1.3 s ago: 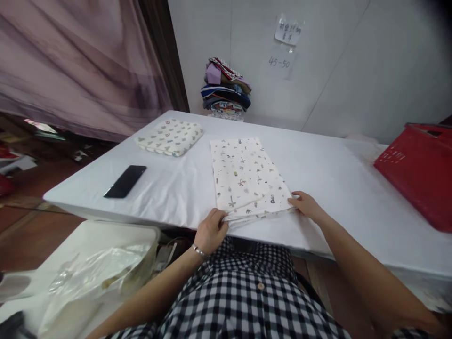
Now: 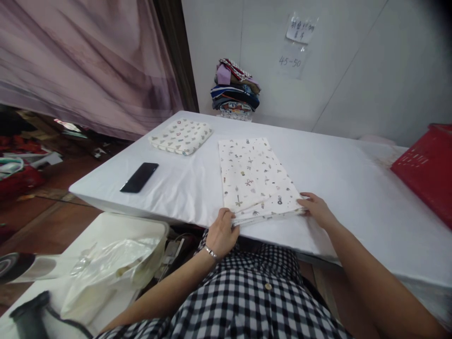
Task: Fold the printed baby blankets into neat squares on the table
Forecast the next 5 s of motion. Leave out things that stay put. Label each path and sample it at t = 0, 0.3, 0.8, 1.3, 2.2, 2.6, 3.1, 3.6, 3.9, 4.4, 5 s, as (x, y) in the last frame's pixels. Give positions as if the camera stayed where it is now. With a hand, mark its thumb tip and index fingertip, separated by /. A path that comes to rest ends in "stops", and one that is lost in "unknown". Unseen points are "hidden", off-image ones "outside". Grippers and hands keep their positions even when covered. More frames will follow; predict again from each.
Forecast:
white blanket with plant and animal print: (255, 177) (255, 178) (255, 172) (259, 183) (258, 186) (260, 189) (263, 191) (262, 190) (266, 178) (267, 173) (265, 186)
left hand: (235, 225)/(236, 218) (232, 223)/(235, 217) (232, 210)/(234, 205) (236, 228)/(241, 225) (235, 229)/(244, 226) (245, 237)/(261, 231) (243, 238)/(259, 235) (241, 239)/(260, 232) (241, 216)/(253, 204) (238, 195)/(246, 181) (245, 228)/(262, 216)
right hand: (298, 200)/(299, 195) (298, 199)/(298, 194) (302, 186)/(303, 177) (305, 201)/(305, 191) (307, 204)/(307, 193) (315, 205)/(308, 200) (314, 207)/(307, 208) (318, 204)/(309, 204) (326, 211)/(315, 197) (318, 205)/(314, 193) (324, 206)/(318, 197)

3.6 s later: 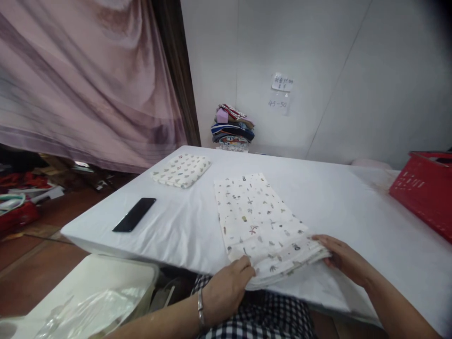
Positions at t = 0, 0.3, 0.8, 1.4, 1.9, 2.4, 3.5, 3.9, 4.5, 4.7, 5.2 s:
white blanket with plant and animal print: (259, 225) (262, 213) (262, 208) (261, 221) (258, 200) (247, 197) (251, 198) (252, 197) (248, 186) (254, 152) (255, 208)
left hand: (238, 290)/(259, 279) (236, 259)/(249, 244) (232, 235)/(240, 220) (241, 275)/(259, 260) (227, 196)/(226, 187) (218, 183)/(215, 178) (217, 185)/(214, 179) (218, 181)/(216, 173) (217, 169)/(219, 149) (216, 154)/(224, 127) (226, 229)/(239, 223)
right hand: (320, 240)/(311, 240) (329, 251)/(315, 232) (319, 242)/(313, 227) (326, 243)/(319, 232) (291, 180)/(292, 175) (260, 169)/(263, 170) (256, 176)/(259, 174) (257, 172)/(261, 171) (270, 165)/(269, 155) (285, 151)/(285, 137) (296, 233)/(287, 227)

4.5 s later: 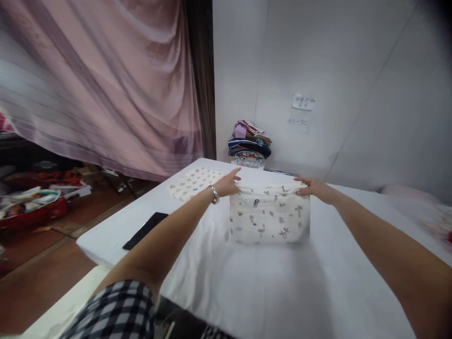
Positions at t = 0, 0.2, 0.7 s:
white blanket with plant and animal print: (269, 214) (281, 178) (276, 242)
left hand: (236, 191)/(240, 169) (238, 178)/(251, 150) (242, 266)/(257, 260)
right hand: (296, 192)/(293, 179) (318, 180)/(317, 163) (329, 284)/(316, 274)

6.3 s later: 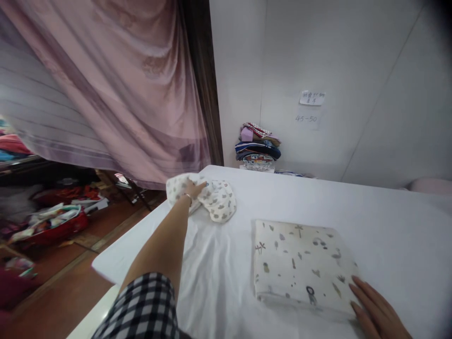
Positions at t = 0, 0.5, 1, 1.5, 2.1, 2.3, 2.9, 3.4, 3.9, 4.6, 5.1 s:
white blanket with plant and animal print: (304, 266) (304, 266) (307, 262) (300, 264) (299, 265) (299, 264) (300, 279) (302, 288) (302, 293) (306, 292) (306, 294)
right hand: (357, 313)/(350, 287) (354, 308)/(348, 285) (371, 291)/(369, 280) (364, 302)/(362, 284) (357, 301)/(357, 285) (357, 300)/(358, 283) (365, 315)/(353, 301) (365, 316)/(364, 285) (318, 275)/(320, 253) (376, 316)/(374, 296) outside/(362, 329)

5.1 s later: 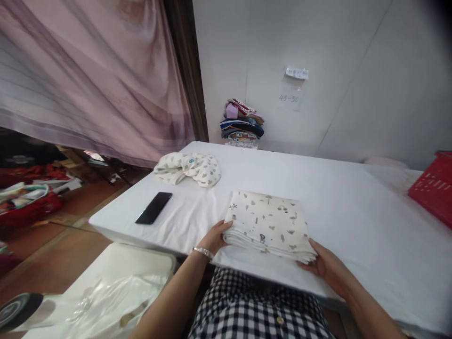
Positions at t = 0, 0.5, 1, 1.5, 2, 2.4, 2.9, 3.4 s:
left hand: (233, 221)/(236, 221) (229, 218)/(232, 216) (238, 237)/(230, 219) (228, 242)/(228, 225) (222, 245)/(225, 237) (222, 246)/(230, 232) (222, 243)/(229, 235) (229, 232)/(225, 236)
right hand: (308, 240)/(300, 238) (309, 243)/(314, 230) (240, 230)/(234, 219) (242, 223)/(238, 218) (237, 237)/(228, 232) (236, 242)/(228, 234) (289, 251)/(285, 235) (306, 234)/(310, 228)

